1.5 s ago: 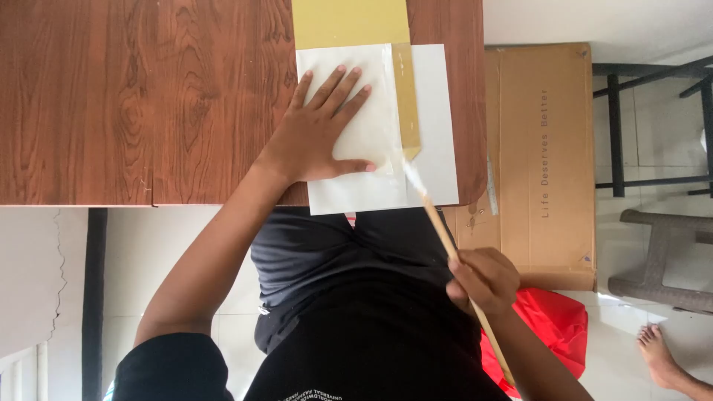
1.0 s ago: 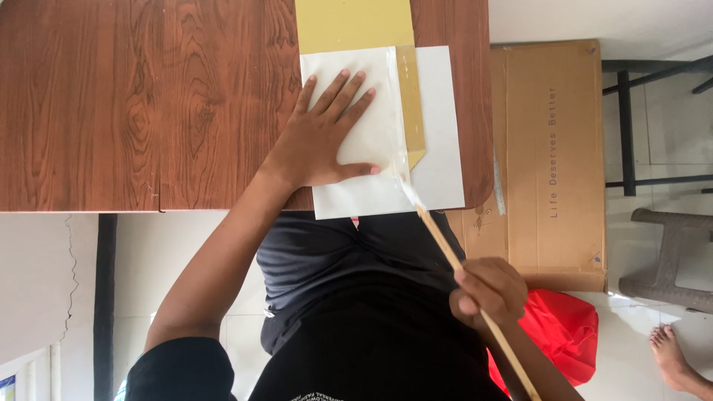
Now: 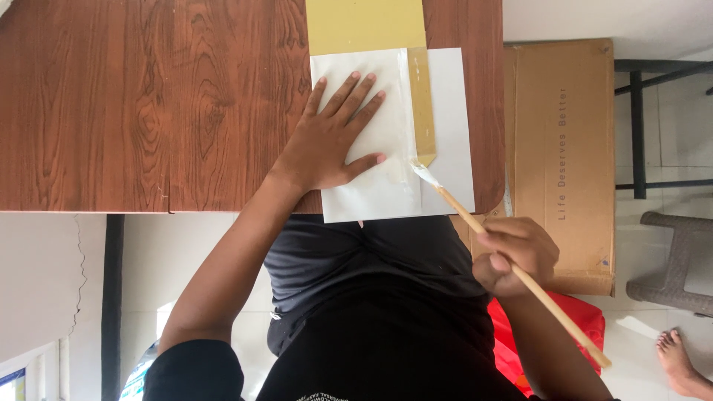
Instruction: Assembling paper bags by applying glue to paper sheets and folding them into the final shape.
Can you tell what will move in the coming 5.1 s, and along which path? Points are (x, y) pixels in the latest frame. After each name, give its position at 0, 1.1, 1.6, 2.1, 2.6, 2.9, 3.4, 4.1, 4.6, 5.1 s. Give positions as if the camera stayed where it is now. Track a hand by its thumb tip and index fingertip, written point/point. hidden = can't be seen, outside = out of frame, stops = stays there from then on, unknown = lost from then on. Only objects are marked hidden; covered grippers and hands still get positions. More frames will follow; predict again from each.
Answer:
long wooden glue brush: (510, 264) (552, 273) (581, 188) outside outside outside stops
left hand: (386, 156)/(384, 92) (386, 155)/(385, 92) (380, 156)/(382, 92) (368, 135)/(376, 102) (366, 132)/(380, 99) (366, 131)/(381, 94) (370, 130)/(377, 89) (370, 131)/(377, 92) (370, 131)/(379, 91) (364, 134)/(382, 96)
right hand: (499, 261)/(490, 235) (537, 264)/(510, 253) (606, 203)/(592, 191) outside outside outside (478, 210)/(481, 216) (452, 214)/(460, 191) (444, 167)/(463, 146) (440, 105)/(447, 98)

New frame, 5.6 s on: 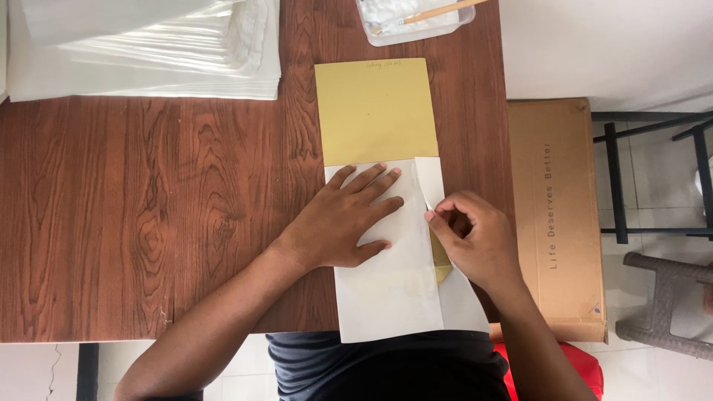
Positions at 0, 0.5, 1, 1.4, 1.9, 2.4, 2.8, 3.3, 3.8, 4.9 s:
left hand: (383, 244)/(402, 203) (390, 260)/(404, 205) (389, 260)/(401, 206) (398, 261)/(396, 206) (396, 262)/(399, 208) stops
right hand: (434, 217)/(435, 220) (462, 211)/(464, 221) (513, 297)/(470, 243) (468, 317)/(476, 275) (448, 321)/(439, 284) (447, 320)/(434, 282) (446, 320)/(431, 282) (442, 321)/(426, 287) (437, 323)/(420, 291) (433, 322)/(418, 290)

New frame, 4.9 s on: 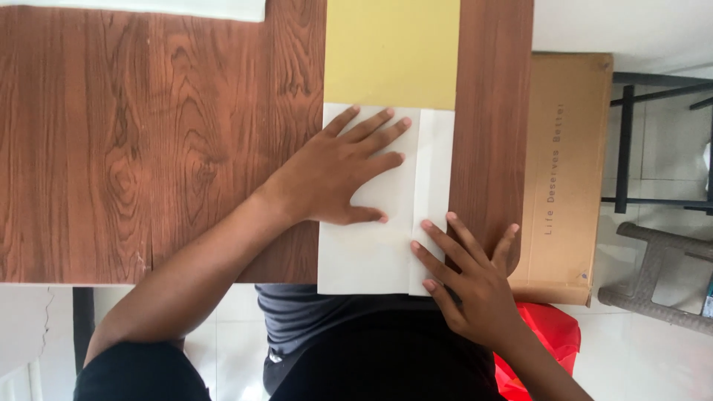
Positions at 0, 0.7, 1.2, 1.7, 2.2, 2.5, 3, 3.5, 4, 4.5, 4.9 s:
white paper bag sheet: (385, 200) (385, 200) (385, 200) (385, 200) (385, 200) (385, 200) (385, 200) (385, 200) (390, 204) (391, 205) (392, 217)
left hand: (386, 219)/(397, 161) (386, 219)/(399, 161) (385, 221)/(400, 163) (384, 221)/(400, 161) (382, 221)/(400, 163) (385, 223)/(397, 162) (386, 221)/(396, 159) (391, 226)/(395, 164) (376, 294)/(384, 255) (333, 279)/(387, 242) (342, 258)/(390, 212)
right hand: (425, 279)/(412, 246) (433, 239)/(423, 196) (415, 209)/(418, 161) (403, 190)/(416, 137) (408, 167)/(413, 117) (427, 187)/(440, 131) (409, 267)/(434, 189) (413, 312)/(442, 225) (451, 290)/(443, 267) (445, 282)/(443, 245) (424, 270)/(430, 235)

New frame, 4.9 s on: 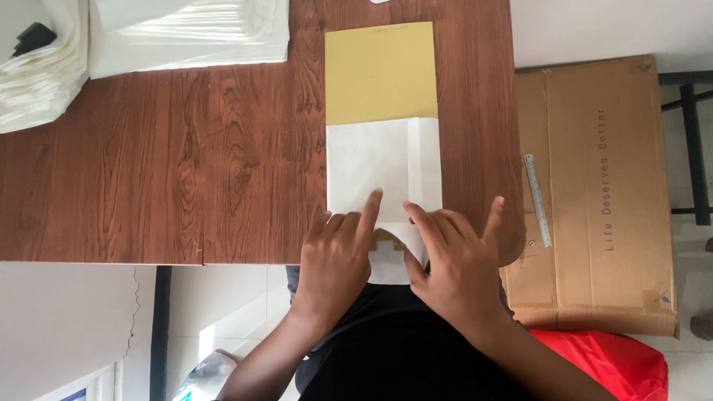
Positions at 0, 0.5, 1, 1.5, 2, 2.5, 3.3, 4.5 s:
white paper bag sheet: (384, 200) (382, 195) (379, 198) (371, 223) (372, 221) (374, 217) stops
left hand: (341, 236)/(376, 191) (349, 230)/(367, 187) (361, 220)/(365, 221) (361, 239)/(358, 239) (367, 202)/(356, 219) (372, 197)/(360, 209) (374, 191)/(362, 191) (378, 261)/(372, 200)
right hand: (412, 244)/(409, 207) (408, 229)/(398, 184) (371, 244)/(387, 190) (406, 253)/(405, 246) (394, 226)/(406, 230) (385, 219)/(398, 219) (389, 212)/(397, 204) (387, 257)/(377, 222)

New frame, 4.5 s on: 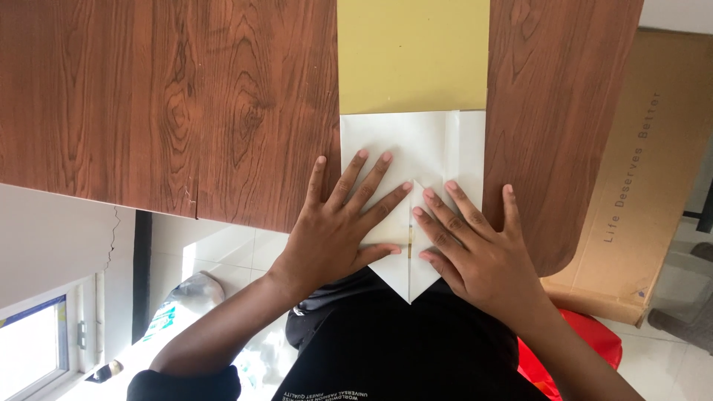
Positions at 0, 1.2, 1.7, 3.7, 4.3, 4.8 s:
long wooden glue brush: hidden hidden outside (712, 22) (544, 207) (534, 227)
white paper bag sheet: (411, 197) (409, 184) (409, 186) (398, 182) stops
yellow cardboard template: (412, 115) (403, 99) (398, 107) (389, 100) (391, 92) (391, 92)
left hand: (407, 255)/(415, 183) (397, 228)/(419, 160) (379, 215)/(407, 170) (359, 217)/(397, 164) stops
right hand: (419, 252)/(414, 210) (434, 214)/(425, 174) outside outside (583, 202)/(583, 200) (587, 231)/(582, 227)

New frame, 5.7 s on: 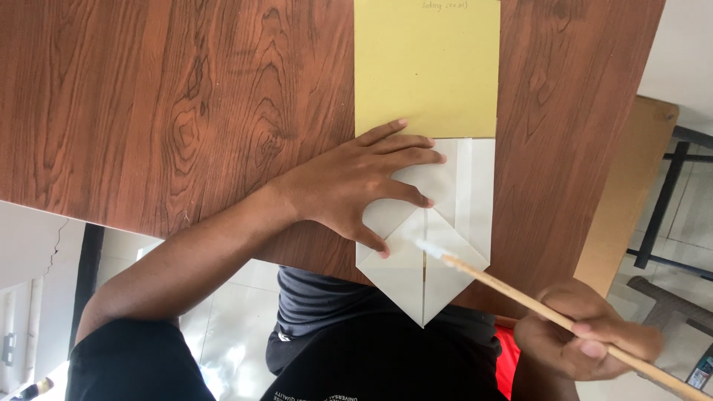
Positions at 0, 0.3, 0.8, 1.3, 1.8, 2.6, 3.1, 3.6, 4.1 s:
long wooden glue brush: (557, 319) (557, 313) (536, 321) (537, 326) (543, 320) (543, 327) (560, 320) (574, 323) (579, 320)
right hand: (567, 349)/(573, 342) (587, 320)/(591, 340) (556, 338)/(565, 342) (552, 356)/(553, 340) (537, 342)/(563, 354) (538, 336)/(520, 352) (547, 343)/(572, 349) (592, 335)/(585, 323) (605, 345)/(595, 325)

